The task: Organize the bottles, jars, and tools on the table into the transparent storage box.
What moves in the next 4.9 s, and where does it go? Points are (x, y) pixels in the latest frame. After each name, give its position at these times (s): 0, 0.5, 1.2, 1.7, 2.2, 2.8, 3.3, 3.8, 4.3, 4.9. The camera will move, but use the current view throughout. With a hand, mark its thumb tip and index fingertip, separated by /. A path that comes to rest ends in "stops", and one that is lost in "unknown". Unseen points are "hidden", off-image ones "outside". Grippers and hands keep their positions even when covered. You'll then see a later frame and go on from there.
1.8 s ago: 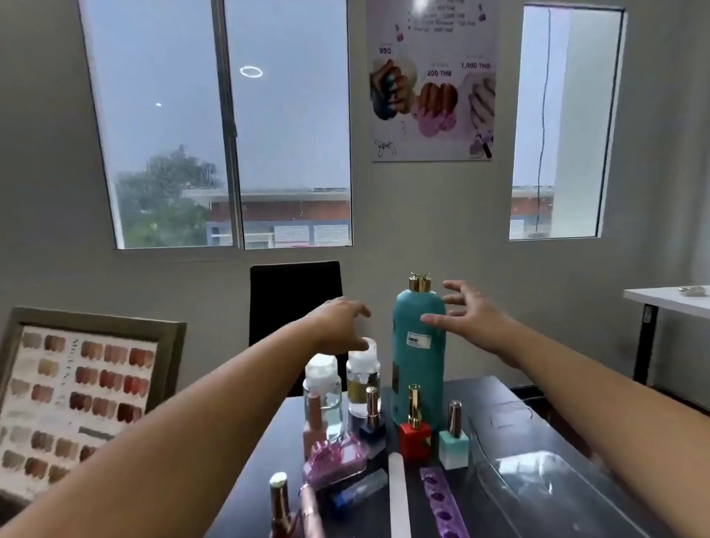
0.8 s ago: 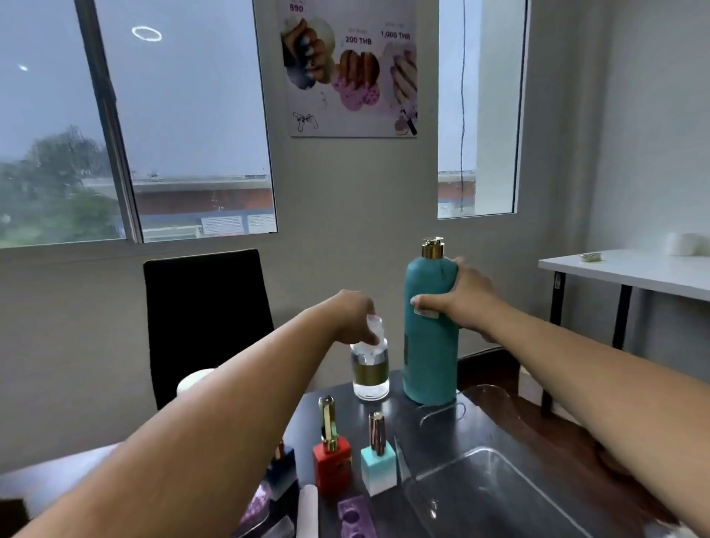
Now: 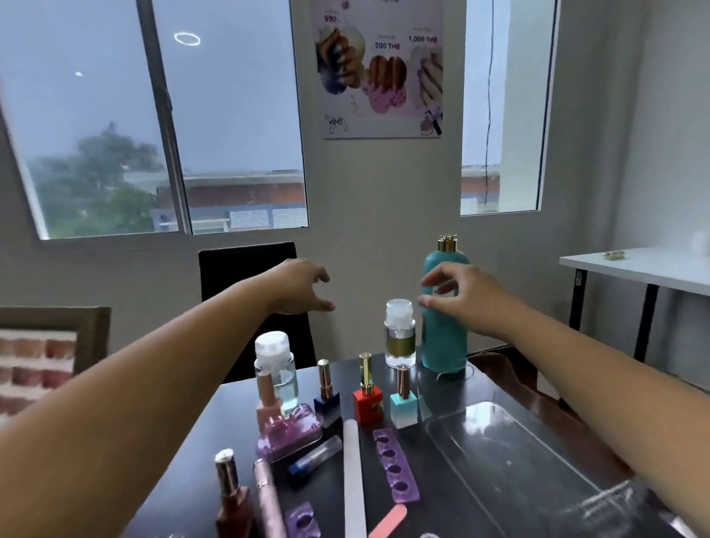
clear pump bottle with pale blue liquid: (276, 373) (270, 383) (370, 344) (378, 350) (368, 353) stops
turquoise nail polish bottle: (404, 404) (401, 405) (446, 367) (462, 373) stops
bright red nail polish bottle: (367, 398) (367, 398) (367, 398) (367, 398) (367, 398) (374, 398) (432, 357) (430, 368) stops
navy nail polish bottle: (326, 402) (326, 402) (326, 402) (326, 402) (326, 402) (326, 402) (396, 376) (402, 374) (394, 378) (394, 378)
peach pink nail polish bottle: (267, 407) (267, 407) (267, 407) (267, 407) (267, 407) (267, 407) (267, 407) (267, 407) (267, 407) (251, 415)
left hand: (337, 303)/(327, 273) (282, 350)/(285, 325) (379, 316)/(380, 297) (388, 326)/(383, 301) (328, 340)/(324, 317) (335, 367)/(332, 361) (400, 343)/(396, 338) (398, 337)/(395, 318) (266, 347)/(267, 332) (200, 455)/(218, 433)
right hand: (414, 299)/(419, 281) (400, 376)/(388, 372) (444, 346)/(440, 340) (457, 344)/(455, 339) (373, 347)/(368, 332) (373, 367)/(370, 357) (426, 329)/(424, 322) (425, 327)/(424, 319) (329, 362)/(326, 354) (258, 380)/(256, 365)

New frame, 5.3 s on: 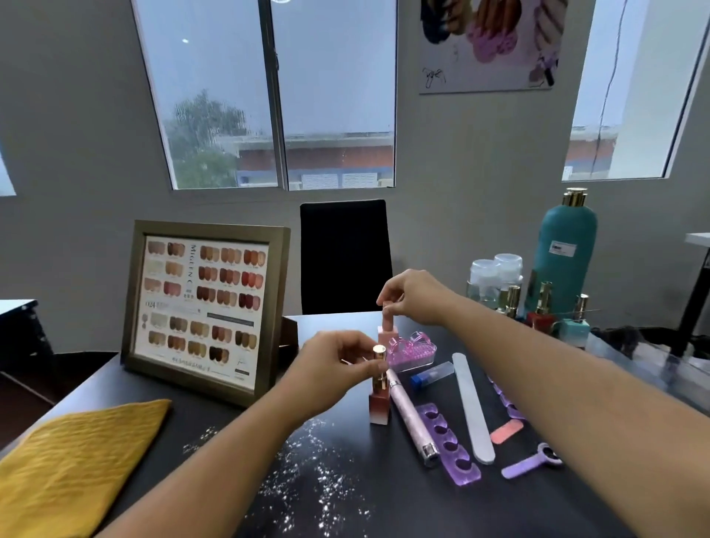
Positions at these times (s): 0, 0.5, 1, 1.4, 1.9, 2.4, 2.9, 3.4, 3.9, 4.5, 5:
peach pink nail polish bottle: (387, 331) (458, 286) (521, 323) (531, 330) stops
dark red ombre nail polish bottle: (379, 397) (417, 307) (476, 324) (486, 326) stops
pink nail brush: (409, 352) (409, 352) (409, 352) (409, 352) (409, 352) (409, 352) (406, 355) (488, 291) (604, 352) (588, 372) (588, 372)
purple toe separator: (506, 399) (506, 399) (506, 399) (506, 399) (506, 399) (506, 399) (509, 392) (601, 313) (690, 384) (662, 406) (662, 406)
metallic pink nail drill pen: (412, 417) (412, 417) (412, 417) (412, 417) (412, 417) (412, 417) (412, 417) (412, 417) (412, 417) (412, 417) (415, 432)
left hand: (387, 365)/(385, 356) (426, 271)/(422, 268) (488, 298)/(479, 298) (500, 301)/(486, 295) (494, 306)/(490, 296) (430, 327)/(418, 307) (406, 348)/(395, 342) (492, 281)/(477, 280) (592, 358)/(587, 350) (548, 316)/(543, 311) (422, 390)/(407, 372)
right hand: (384, 307)/(379, 305) (456, 258)/(452, 254) (514, 298)/(512, 293) (526, 304)/(520, 298) (526, 302)/(522, 296) (484, 322)/(483, 317) (483, 387)/(490, 366) (571, 302)/(586, 299) (674, 383)/(705, 380) (615, 357)/(612, 340) (474, 407)/(500, 410)

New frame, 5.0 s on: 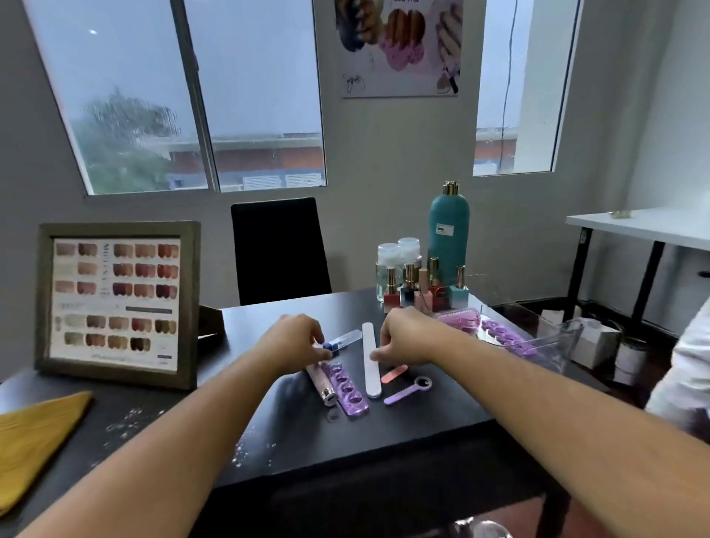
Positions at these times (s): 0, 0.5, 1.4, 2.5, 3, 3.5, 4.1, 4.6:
purple toe separator: (345, 389) (345, 389) hidden (347, 391) (329, 398) (379, 309) (469, 350) (465, 353)
long white nail file: (371, 359) (368, 355) (511, 312) hidden hidden (528, 341) stops
metallic pink nail drill pen: (319, 380) (301, 389) (497, 339) hidden hidden (501, 349) stops
lilac tool with ring head: (408, 390) (408, 390) (408, 390) (408, 390) (413, 398) (470, 295) (497, 330) hidden
left hand: (332, 351)/(321, 339) (307, 359)/(295, 354) (491, 303)/(471, 298) (349, 367)/(351, 352) (321, 403)/(342, 386) (381, 310)/(380, 305) (460, 325)/(473, 304) (372, 297)/(373, 287)
right hand: (370, 356)/(392, 357) (360, 362)/(375, 353) (510, 322)/(513, 309) (410, 384)/(401, 374) (421, 401)/(420, 395) (464, 301)/(472, 300) (491, 330)/(492, 326) (425, 319)/(423, 314)

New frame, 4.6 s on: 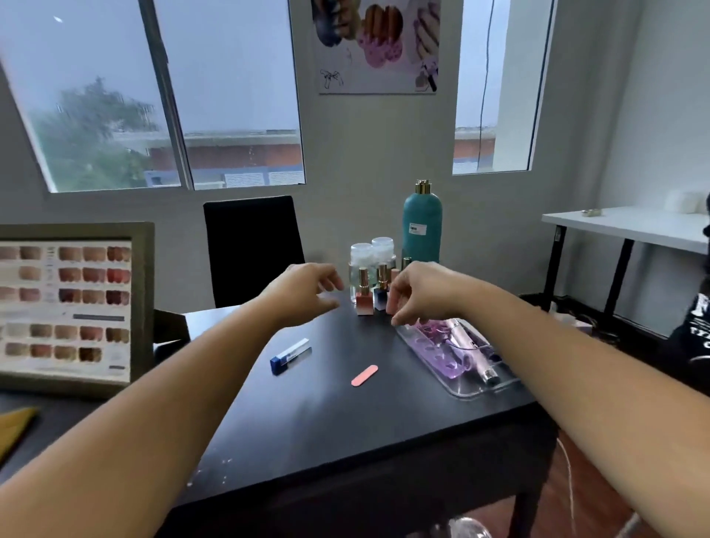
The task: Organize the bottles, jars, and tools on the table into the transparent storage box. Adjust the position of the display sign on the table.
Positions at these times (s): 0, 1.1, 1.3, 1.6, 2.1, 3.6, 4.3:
small clear tube with blue cap: (291, 355) (402, 293) (438, 310) (440, 346) hidden hidden hidden
small coral nail file: (364, 375) (438, 290) (468, 313) hidden hidden hidden hidden
framed nail color display sign: (61, 310) (61, 310) (61, 310) (61, 310) (61, 310) (94, 319) (81, 315)
left hand: (339, 300)/(340, 289) (386, 293)/(392, 291) (423, 311)/(430, 307) (421, 313)/(426, 287) (247, 327)/(249, 299) outside outside
right hand: (392, 322)/(391, 317) (443, 298)/(447, 295) (473, 320)/(476, 316) (465, 305)/(464, 305) (302, 309)/(305, 304) (190, 316)/(178, 322) (183, 312)/(176, 312)

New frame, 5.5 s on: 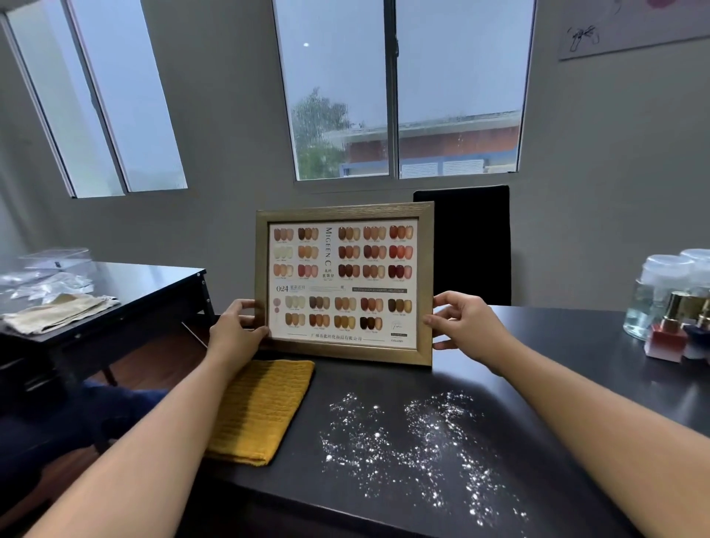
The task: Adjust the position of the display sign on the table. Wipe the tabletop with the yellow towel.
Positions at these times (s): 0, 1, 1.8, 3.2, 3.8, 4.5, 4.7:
framed nail color display sign: (343, 283) (335, 287) (334, 284) (328, 287) stops
yellow towel: (260, 407) (260, 407) (260, 407) (247, 406) (244, 401) (584, 464) (565, 472)
left hand: (267, 329)/(260, 305) (250, 325)/(251, 302) (254, 321)/(254, 298) (239, 383)/(224, 352) (235, 368)/(227, 375) (520, 422)/(485, 406) (438, 392)/(413, 373)
right hand: (424, 317)/(425, 312) (412, 326)/(415, 315) (410, 326)/(411, 319) (301, 370)/(309, 345) (281, 367)/(285, 363) (593, 402)/(602, 390) (520, 420)/(534, 375)

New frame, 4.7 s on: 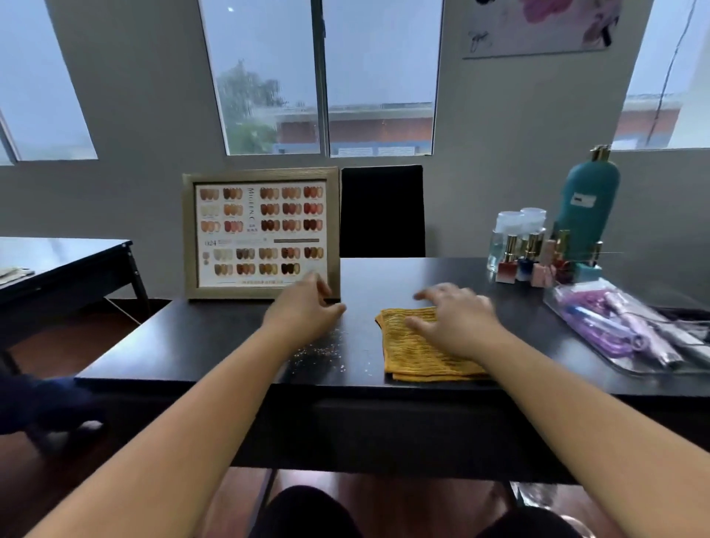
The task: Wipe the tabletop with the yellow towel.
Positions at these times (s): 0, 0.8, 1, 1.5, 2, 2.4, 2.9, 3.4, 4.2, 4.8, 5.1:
yellow towel: (430, 346) (371, 339) (389, 336) (319, 343) (303, 336) (319, 340) (269, 352) (333, 331) (413, 314) (481, 329) (378, 328)
left hand: (348, 303)/(331, 293) (246, 310)/(239, 315) (234, 313)/(234, 317) (222, 317)/(226, 315) (217, 309)/(225, 310) (211, 309)/(221, 311) (200, 318)/(218, 314) (204, 317)/(220, 318) (276, 318)/(286, 316) stops
right hand: (402, 314)/(416, 289) (323, 334)/(335, 311) (349, 323)/(352, 315) (268, 350)/(271, 324) (252, 340)/(262, 314) (308, 339)/(278, 329) (270, 358)/(229, 363) (312, 329)/(289, 316) (388, 310)/(375, 296) (472, 332)/(440, 316) (364, 332)/(340, 316)

